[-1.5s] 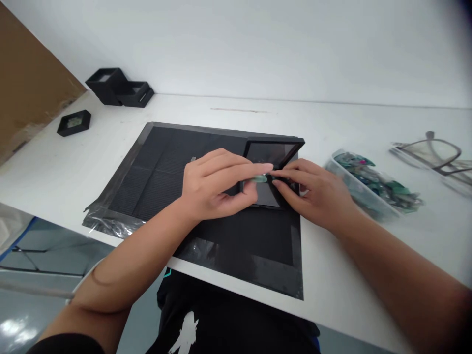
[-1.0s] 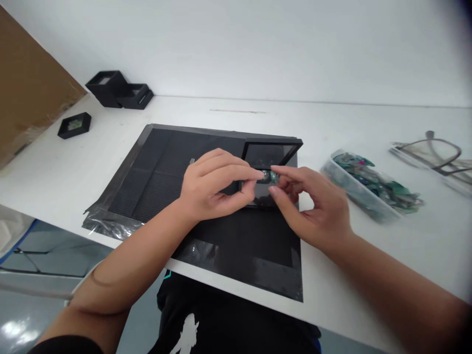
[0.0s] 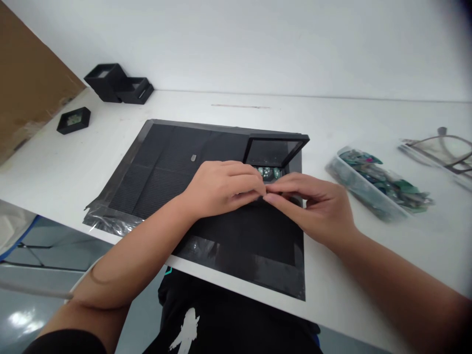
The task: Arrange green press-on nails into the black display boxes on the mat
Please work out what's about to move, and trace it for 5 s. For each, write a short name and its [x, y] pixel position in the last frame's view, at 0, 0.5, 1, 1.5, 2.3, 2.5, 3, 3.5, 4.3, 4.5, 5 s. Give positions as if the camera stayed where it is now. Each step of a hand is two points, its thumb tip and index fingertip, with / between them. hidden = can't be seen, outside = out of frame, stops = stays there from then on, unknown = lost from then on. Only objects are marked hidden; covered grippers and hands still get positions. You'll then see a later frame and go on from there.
green press-on nail: [266, 188] [258, 190] [254, 193] [253, 191] [253, 182] stops
left hand: [262, 189]/[260, 193] [254, 195]/[253, 191] [254, 201]/[254, 188] [250, 193]/[256, 187] [256, 193]/[253, 176] [274, 208]/[274, 186] [274, 218]/[293, 197] [273, 210]/[284, 195] [277, 214]/[288, 207] [276, 213]/[289, 208] [274, 204]/[280, 200]
right hand: [267, 195]/[264, 193] [266, 194]/[257, 194] [264, 198]/[255, 195] [263, 199]/[255, 193] [330, 179]/[319, 181] [377, 164]/[375, 161] [348, 176]/[332, 168] [344, 171]/[331, 163] [354, 169]/[352, 175] [371, 160]/[369, 167] [371, 159]/[372, 156]

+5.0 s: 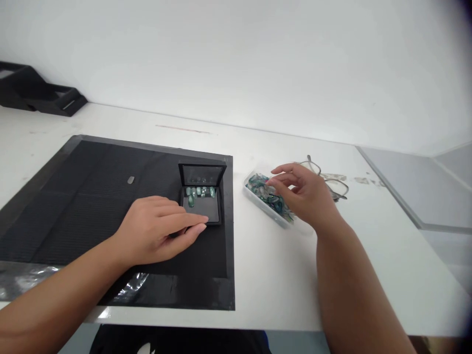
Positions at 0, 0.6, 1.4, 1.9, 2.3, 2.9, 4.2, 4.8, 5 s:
green press-on nail: hidden hidden hidden hidden hidden [284, 183] [213, 238] [198, 215] [200, 214]
silvery press-on nail: hidden hidden hidden hidden hidden hidden [214, 253] [161, 197] [162, 197]
left hand: [200, 226]/[205, 221] [201, 228]/[205, 223] [201, 227]/[204, 222] [202, 233]/[206, 225] [201, 232]/[206, 224] [200, 229]/[206, 223] [201, 262]/[214, 255] [157, 196]/[160, 194] [154, 198]/[165, 190]
right hand: [269, 181]/[271, 177] [265, 181]/[265, 176] [291, 171]/[287, 165] [257, 195]/[252, 192] [261, 193]/[266, 194] [287, 175]/[288, 185] [220, 236]/[218, 245] [204, 215]/[207, 221] [204, 214]/[209, 221]

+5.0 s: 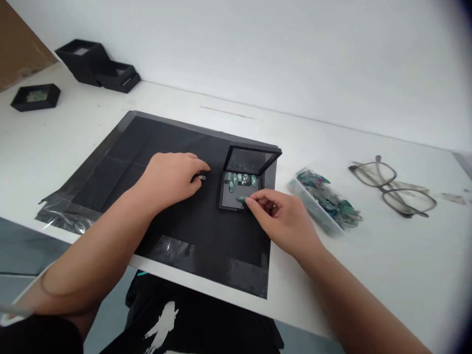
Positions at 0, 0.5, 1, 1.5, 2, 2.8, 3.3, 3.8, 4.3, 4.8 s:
clear plastic tub of press-on nails: [325, 201] [325, 201] [325, 201] [325, 201] [325, 201] [317, 200] [306, 223] [298, 222] [300, 223] [302, 224]
left hand: [197, 176]/[206, 170] [221, 200]/[232, 189] [226, 205]/[236, 190] [228, 205]/[233, 187] [229, 214]/[238, 187] [266, 271]/[262, 256] [268, 258]/[294, 247] [266, 244]/[282, 243] [268, 244]/[282, 243] [269, 246]/[278, 243]
right hand: [246, 199]/[248, 208] [245, 201]/[246, 200] [246, 195]/[244, 199] [247, 197]/[244, 196] [244, 201]/[239, 195] [350, 189]/[351, 190] [350, 197]/[346, 194] [313, 213]/[311, 212] [315, 215]/[304, 215] [313, 223]/[299, 212]

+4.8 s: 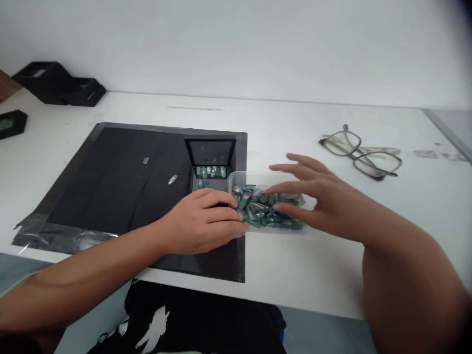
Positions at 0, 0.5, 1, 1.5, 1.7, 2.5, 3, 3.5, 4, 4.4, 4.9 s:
clear plastic tub of press-on nails: [268, 205] [267, 206] [264, 205] [264, 205] [261, 206] [279, 188] [281, 185] [281, 183] stops
green press-on nail: hidden [283, 185] [292, 189] [244, 254] [228, 248] [190, 221] [202, 204] [209, 193] [214, 186] stops
left hand: [237, 231]/[244, 227] [235, 231]/[245, 225] [245, 245]/[253, 217] [252, 255]/[258, 237] [232, 247]/[228, 238] [192, 212]/[192, 209] [209, 194]/[213, 196] [214, 190]/[218, 186] [219, 195]/[216, 181] [222, 201]/[217, 179] [223, 211]/[227, 197]
right hand: [280, 202]/[269, 194] [286, 192]/[273, 187] [290, 190]/[285, 194] [249, 252]/[253, 256] [247, 254]/[243, 232] [265, 203]/[275, 201] [267, 199]/[268, 194] [268, 200]/[264, 192] [270, 200]/[262, 183] [307, 178]/[300, 172] [299, 176]/[301, 180]

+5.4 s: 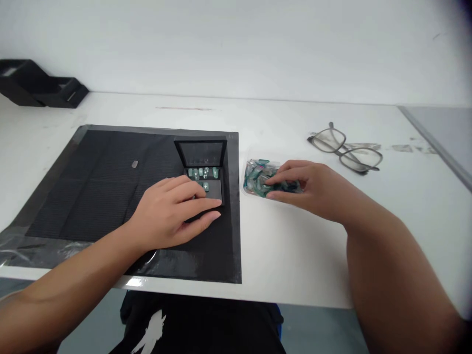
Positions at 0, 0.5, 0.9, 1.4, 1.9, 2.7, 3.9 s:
green press-on nail: hidden hidden hidden hidden hidden [257, 233] [220, 217]
left hand: [213, 213]/[219, 203] [214, 211]/[218, 203] [213, 211]/[218, 203] [212, 210]/[217, 202] [212, 208]/[216, 202] [224, 230]/[233, 214] [218, 228]/[220, 229]
right hand: [268, 193]/[266, 189] [271, 197]/[272, 195] [274, 201]/[275, 196] [279, 195]/[282, 190] [277, 198]/[283, 193] [254, 243]/[256, 228] [224, 233]/[212, 213]

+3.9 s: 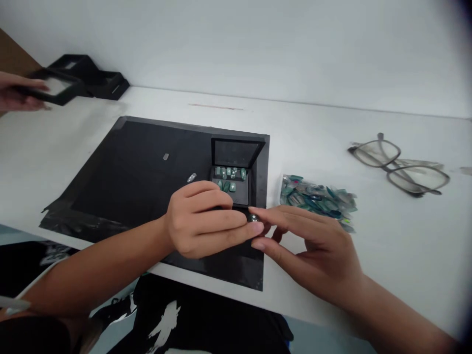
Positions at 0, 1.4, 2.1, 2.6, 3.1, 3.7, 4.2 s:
green press-on nail: [254, 218] [241, 192] [235, 186] [236, 185] [236, 186] [238, 191] [240, 190]
left hand: [251, 229]/[253, 231] [221, 177]/[233, 171] [207, 168]/[214, 184] [199, 173]/[200, 196] [214, 174]/[211, 195] [222, 179]/[214, 198] [213, 180]/[216, 197]
right hand: [257, 236]/[248, 214] [245, 197]/[243, 191] [245, 200]/[236, 189] [244, 201]/[236, 187] [236, 199]/[234, 183] [239, 196]/[233, 188] [246, 194]/[244, 193]

